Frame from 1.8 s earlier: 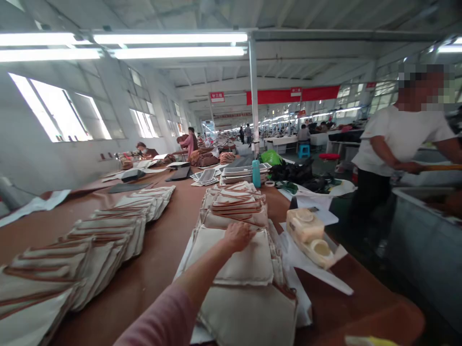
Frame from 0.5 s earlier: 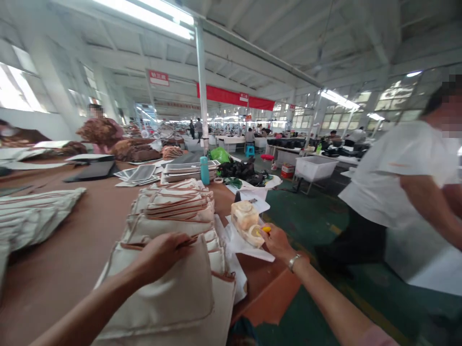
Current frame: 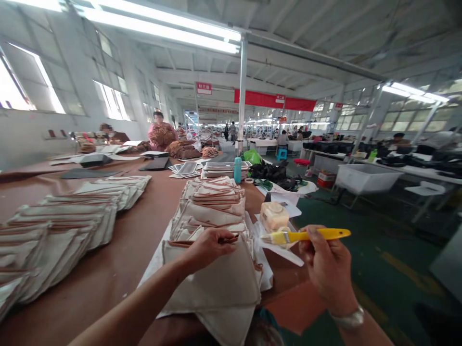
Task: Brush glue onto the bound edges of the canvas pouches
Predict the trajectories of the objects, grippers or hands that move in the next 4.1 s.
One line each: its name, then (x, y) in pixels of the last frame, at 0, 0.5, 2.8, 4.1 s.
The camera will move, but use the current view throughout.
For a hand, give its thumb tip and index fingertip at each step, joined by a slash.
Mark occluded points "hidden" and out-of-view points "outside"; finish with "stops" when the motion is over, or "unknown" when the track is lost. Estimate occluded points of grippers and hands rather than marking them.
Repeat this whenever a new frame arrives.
yellow-handled glue brush: (306, 235) (288, 252) (352, 308) (297, 274)
canvas pouch with brown binding: (209, 274) (216, 281) (181, 331) outside
left hand: (236, 248)/(233, 251) (238, 267)/(231, 270) (209, 273)/(207, 267) (240, 325)/(236, 326)
right hand: (310, 232)/(304, 234) (286, 245)/(282, 246) (345, 289)/(345, 301) (293, 265)/(288, 273)

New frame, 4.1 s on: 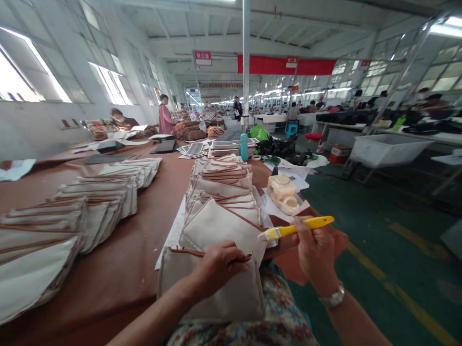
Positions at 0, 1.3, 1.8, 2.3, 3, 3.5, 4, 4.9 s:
yellow-handled glue brush: (296, 228) hidden hidden hidden (341, 255) (355, 251) (327, 228) (302, 206)
canvas pouch with brown binding: (211, 286) (166, 235) (151, 192) stops
canvas pouch with brown binding: (222, 231) (222, 231) (222, 231) (226, 246) (222, 254) (213, 252) (211, 257) (209, 256)
left hand: (246, 266)/(242, 267) (165, 186)/(159, 193) (206, 187)/(206, 185) (259, 239)/(256, 227) (236, 235)/(233, 234) (218, 239)/(212, 241) (226, 232)/(227, 228) (231, 231)/(231, 235)

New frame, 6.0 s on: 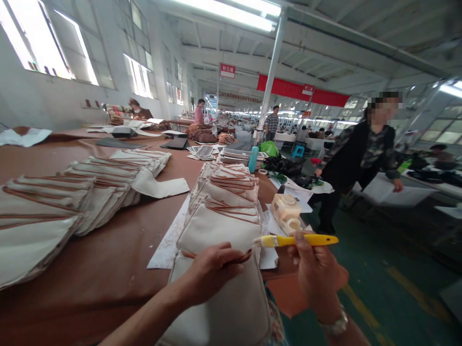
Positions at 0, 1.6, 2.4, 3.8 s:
yellow-handled glue brush: (296, 240) (329, 225) (314, 229) (309, 248)
canvas pouch with brown binding: (220, 303) hidden (215, 257) (203, 281)
right hand: (296, 238)/(293, 240) (330, 219)/(328, 225) (309, 230)/(307, 229) (307, 241)/(302, 242)

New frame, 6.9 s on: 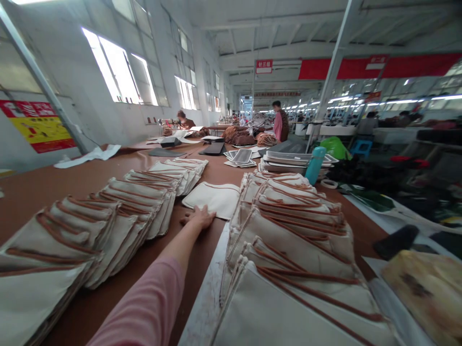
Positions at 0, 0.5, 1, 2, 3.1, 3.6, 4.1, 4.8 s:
canvas pouch with brown binding: (282, 317) outside (285, 345) outside outside hidden (228, 339) outside
left hand: (216, 211)/(208, 208) outside outside unknown

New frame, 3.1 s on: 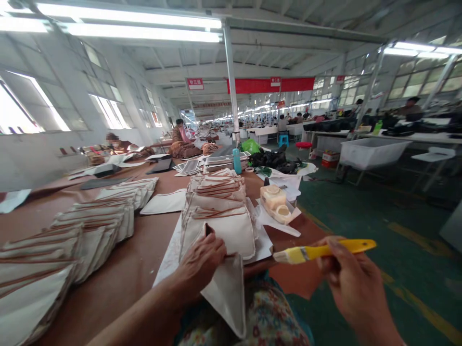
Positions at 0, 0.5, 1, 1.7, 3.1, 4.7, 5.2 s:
yellow-handled glue brush: (325, 251) (356, 214) (289, 204) (288, 212) (262, 238) hidden hidden
canvas pouch with brown binding: (224, 284) (230, 241) (188, 263) (199, 267) (215, 294) (142, 204) (161, 203)
canvas pouch with brown binding: (227, 234) (227, 234) (227, 234) (227, 234) (227, 234) (227, 234) (212, 224)
left hand: (221, 253)/(222, 261) (217, 201)/(213, 207) (186, 228)/(189, 223) (214, 231)/(212, 237) (216, 275)/(225, 275) (162, 177)/(157, 181) (219, 217)/(219, 212)
right hand: (326, 242)/(321, 247) (354, 208)/(347, 212) (284, 202)/(287, 204) (286, 212)/(287, 212) (262, 229)/(261, 236) unknown

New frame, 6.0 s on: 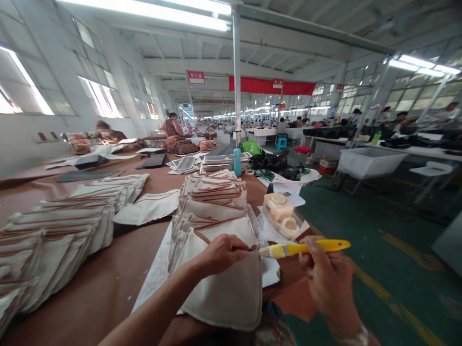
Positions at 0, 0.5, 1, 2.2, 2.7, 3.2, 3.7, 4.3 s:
yellow-handled glue brush: (305, 248) (294, 254) (322, 290) (336, 231) (301, 218) (308, 232) (290, 248) (312, 271)
canvas pouch with brown binding: (224, 284) (227, 303) (230, 317) (217, 278) (213, 287) (217, 293) (225, 331) (213, 344)
left hand: (247, 255)/(249, 257) (253, 278)/(254, 282) (256, 301)/(252, 301) (200, 200)/(201, 227) (223, 239)/(219, 241) (235, 239)/(234, 246) (241, 282)/(249, 278) (239, 308)/(250, 305)
right hand: (305, 239)/(301, 246) (300, 247)/(298, 258) (319, 269)/(312, 279) (334, 226)/(329, 230) (294, 216)/(297, 219) (305, 229)/(304, 230) (293, 239)/(295, 248) (313, 264)/(305, 267)

